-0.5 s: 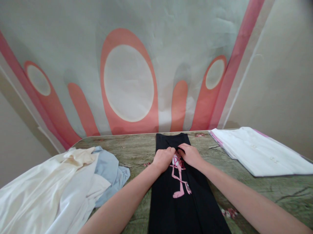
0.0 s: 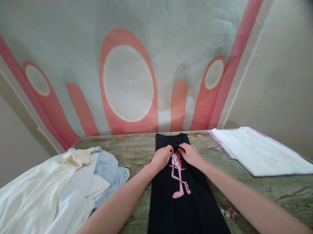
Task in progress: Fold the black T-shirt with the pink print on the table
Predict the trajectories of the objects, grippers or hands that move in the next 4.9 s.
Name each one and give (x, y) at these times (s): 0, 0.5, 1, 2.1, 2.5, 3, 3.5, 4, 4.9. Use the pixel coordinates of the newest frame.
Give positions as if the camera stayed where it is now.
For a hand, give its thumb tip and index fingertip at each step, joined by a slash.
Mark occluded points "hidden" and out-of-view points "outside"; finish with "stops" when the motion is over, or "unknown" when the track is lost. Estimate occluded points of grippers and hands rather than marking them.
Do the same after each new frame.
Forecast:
left hand: (172, 153)/(173, 152) (172, 153)/(173, 153) (179, 161)/(182, 156) (176, 161)/(179, 152) (176, 161)/(180, 154) (176, 161)/(180, 155) (181, 162)/(183, 154) (182, 162)/(183, 154) (180, 155)/(182, 153)
right hand: (180, 149)/(177, 149) (180, 148)/(178, 149) (179, 149)/(177, 150) (192, 147)/(183, 148) (186, 152)/(184, 152) (185, 155)/(185, 156) (188, 146)/(185, 145) (187, 148)/(184, 141) (187, 147)/(185, 142)

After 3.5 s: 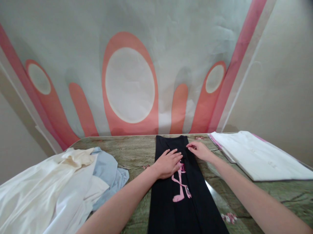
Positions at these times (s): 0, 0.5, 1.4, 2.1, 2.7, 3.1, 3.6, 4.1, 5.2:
left hand: (182, 165)/(184, 157) (182, 164)/(183, 156) (180, 157)/(183, 156) (168, 146)/(167, 141) (172, 140)/(173, 138) (171, 140)/(168, 136) (175, 143)/(177, 140) (181, 154)/(180, 145) (160, 143)/(159, 138)
right hand: (188, 148)/(186, 148) (187, 151)/(184, 144) (187, 149)/(185, 144) (184, 153)/(182, 153) (185, 153)/(182, 151) (184, 159)/(181, 152) (186, 150)/(183, 147) (184, 142)/(183, 137) (171, 148)/(169, 142)

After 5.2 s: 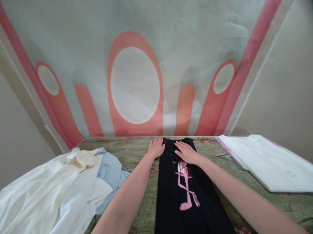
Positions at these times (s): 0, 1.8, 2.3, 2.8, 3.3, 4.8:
black T-shirt with pink print: (186, 180) (191, 186) (186, 183) (185, 182) (185, 180) (189, 190)
left hand: (164, 145)/(163, 139) (163, 231)/(178, 221) outside/(186, 201) outside/(186, 206) (180, 175)/(176, 160) outside
right hand: (176, 151)/(174, 144) (253, 228)/(233, 214) (176, 182)/(168, 170) (181, 171)/(172, 166) (179, 163)/(176, 162) outside

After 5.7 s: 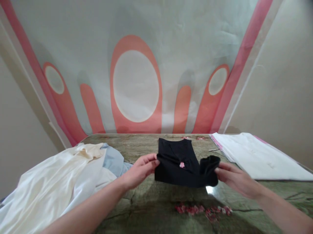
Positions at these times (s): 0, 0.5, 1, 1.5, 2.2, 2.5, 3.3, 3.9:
black T-shirt with pink print: (182, 168) (178, 154) stops
left hand: (160, 163)/(163, 165) (165, 142)/(166, 140) (164, 145)/(165, 138) (165, 148)/(164, 135) (176, 152)/(179, 147) (185, 163)/(188, 155) (186, 187)/(188, 169) (180, 182)/(179, 163)
right hand: (214, 169)/(205, 166) (190, 142)/(187, 142) (190, 144)/(187, 142) (190, 145)/(190, 138) (190, 145)/(191, 140) (192, 152)/(193, 146) (198, 164)/(197, 156) (196, 172)/(188, 166)

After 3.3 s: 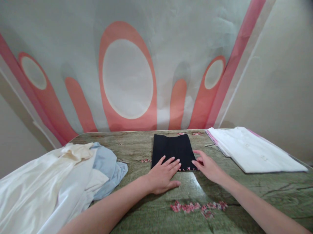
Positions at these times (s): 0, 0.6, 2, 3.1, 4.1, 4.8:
left hand: (181, 186)/(183, 166) (175, 181)/(174, 161) (179, 186)/(182, 168) (161, 164)/(163, 158) (158, 167)/(161, 159) (177, 190)/(182, 179)
right hand: (194, 161)/(192, 153) (192, 169)/(184, 163) (206, 151)/(198, 147) (200, 161)/(197, 158) (202, 159)/(194, 155) (195, 149)/(195, 144)

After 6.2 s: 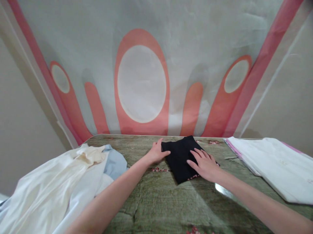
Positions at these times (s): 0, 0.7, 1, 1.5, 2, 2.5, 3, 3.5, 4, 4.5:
black T-shirt with pink print: (186, 158) (187, 156) (186, 158) (185, 159) (186, 154) (186, 150) (198, 182) (192, 178) (190, 171) (191, 175)
left hand: (169, 153)/(163, 139) (162, 148)/(161, 148) (161, 146)/(159, 146) (165, 148)/(163, 139) (168, 139)/(166, 133) (171, 130)/(170, 129) (182, 204)/(184, 194) (184, 165)/(183, 153) (183, 154)/(181, 145) (197, 170)/(198, 163)
right hand: (189, 162)/(190, 152) (197, 163)/(190, 152) (197, 160)/(192, 151) (198, 162)/(199, 158) (197, 140)/(197, 139) (204, 135)/(202, 135) (275, 227)/(257, 221) (201, 160)/(196, 151) (190, 150)/(188, 144) (211, 168)/(203, 161)

